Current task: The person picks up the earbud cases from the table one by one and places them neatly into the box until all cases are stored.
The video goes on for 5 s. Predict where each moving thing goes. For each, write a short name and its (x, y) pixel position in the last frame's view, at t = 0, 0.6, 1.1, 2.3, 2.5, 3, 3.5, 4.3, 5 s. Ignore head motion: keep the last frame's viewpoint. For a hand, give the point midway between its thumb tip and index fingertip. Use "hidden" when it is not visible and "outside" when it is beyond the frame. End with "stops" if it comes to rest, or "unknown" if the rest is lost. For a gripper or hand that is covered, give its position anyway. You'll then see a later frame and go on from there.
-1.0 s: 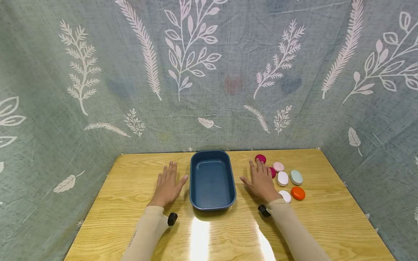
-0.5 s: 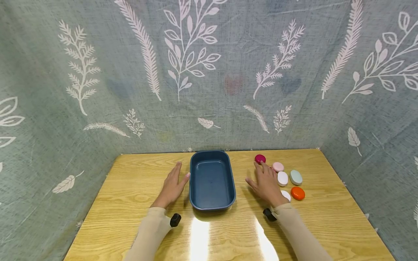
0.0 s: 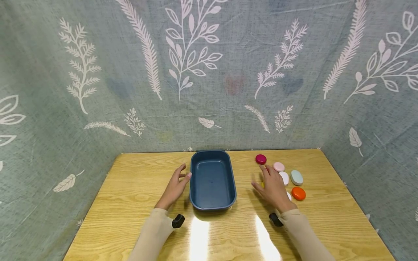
yellow earbud case: (263, 184) (263, 184) (267, 186) (266, 186) (266, 184) (262, 177) (252, 171) (236, 167) (225, 164)
left hand: (183, 168) (185, 173) (185, 175) (186, 177) stops
right hand: (252, 174) (258, 180) (261, 184) (262, 187) (262, 185) (257, 177) (246, 172) (231, 168) (219, 165)

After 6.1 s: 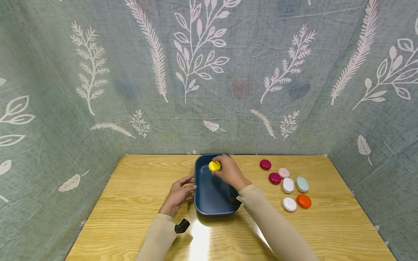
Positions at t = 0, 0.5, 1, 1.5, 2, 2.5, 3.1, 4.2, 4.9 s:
yellow earbud case: (215, 166) (211, 167) (208, 170) (208, 172) stops
right hand: (208, 167) (204, 168) (201, 171) (201, 173) (201, 173) (207, 166) (222, 161) (249, 166) (266, 182)

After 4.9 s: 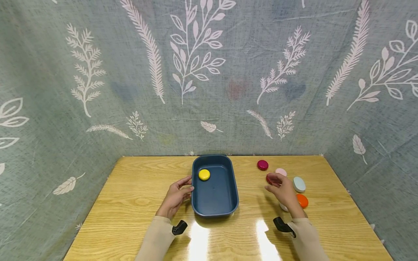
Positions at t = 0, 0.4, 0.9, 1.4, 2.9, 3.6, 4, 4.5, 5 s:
white earbud case: (284, 207) (284, 207) (284, 207) (286, 203) (273, 192) (262, 182) (254, 178) (242, 175) (229, 173)
right hand: (263, 182) (272, 190) (279, 200) (280, 203) (267, 194) (257, 183) (248, 179) (236, 176) (222, 175)

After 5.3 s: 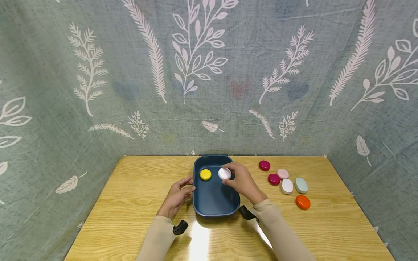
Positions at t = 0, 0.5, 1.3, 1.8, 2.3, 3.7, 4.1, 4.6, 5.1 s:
white earbud case: (225, 173) (218, 173) (210, 176) (207, 182) (206, 185) stops
right hand: (218, 176) (210, 175) (202, 179) (199, 185) (199, 185) (233, 167) (246, 167) (259, 173) (266, 176)

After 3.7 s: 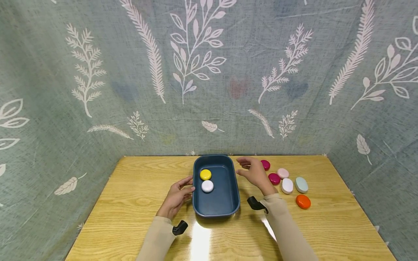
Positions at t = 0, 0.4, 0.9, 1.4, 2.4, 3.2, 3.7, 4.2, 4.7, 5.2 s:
magenta earbud case: (274, 179) (274, 179) (274, 179) (274, 179) (274, 178) (269, 181) (266, 181) (263, 178) (260, 174) (253, 171)
right hand: (232, 166) (246, 167) (259, 172) (266, 176) (269, 179) (264, 183) (260, 182) (257, 179) (254, 175) (248, 172)

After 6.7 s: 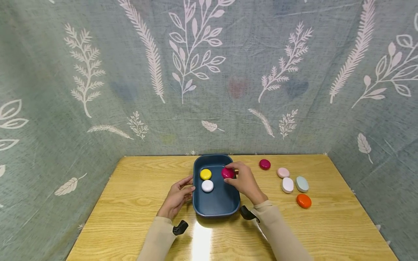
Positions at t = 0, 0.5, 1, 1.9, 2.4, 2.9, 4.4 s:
magenta earbud case: (229, 173) (220, 178) (212, 185) (207, 194) (208, 198) stops
right hand: (220, 174) (212, 180) (204, 188) (199, 196) (206, 187) (221, 175) (256, 163)

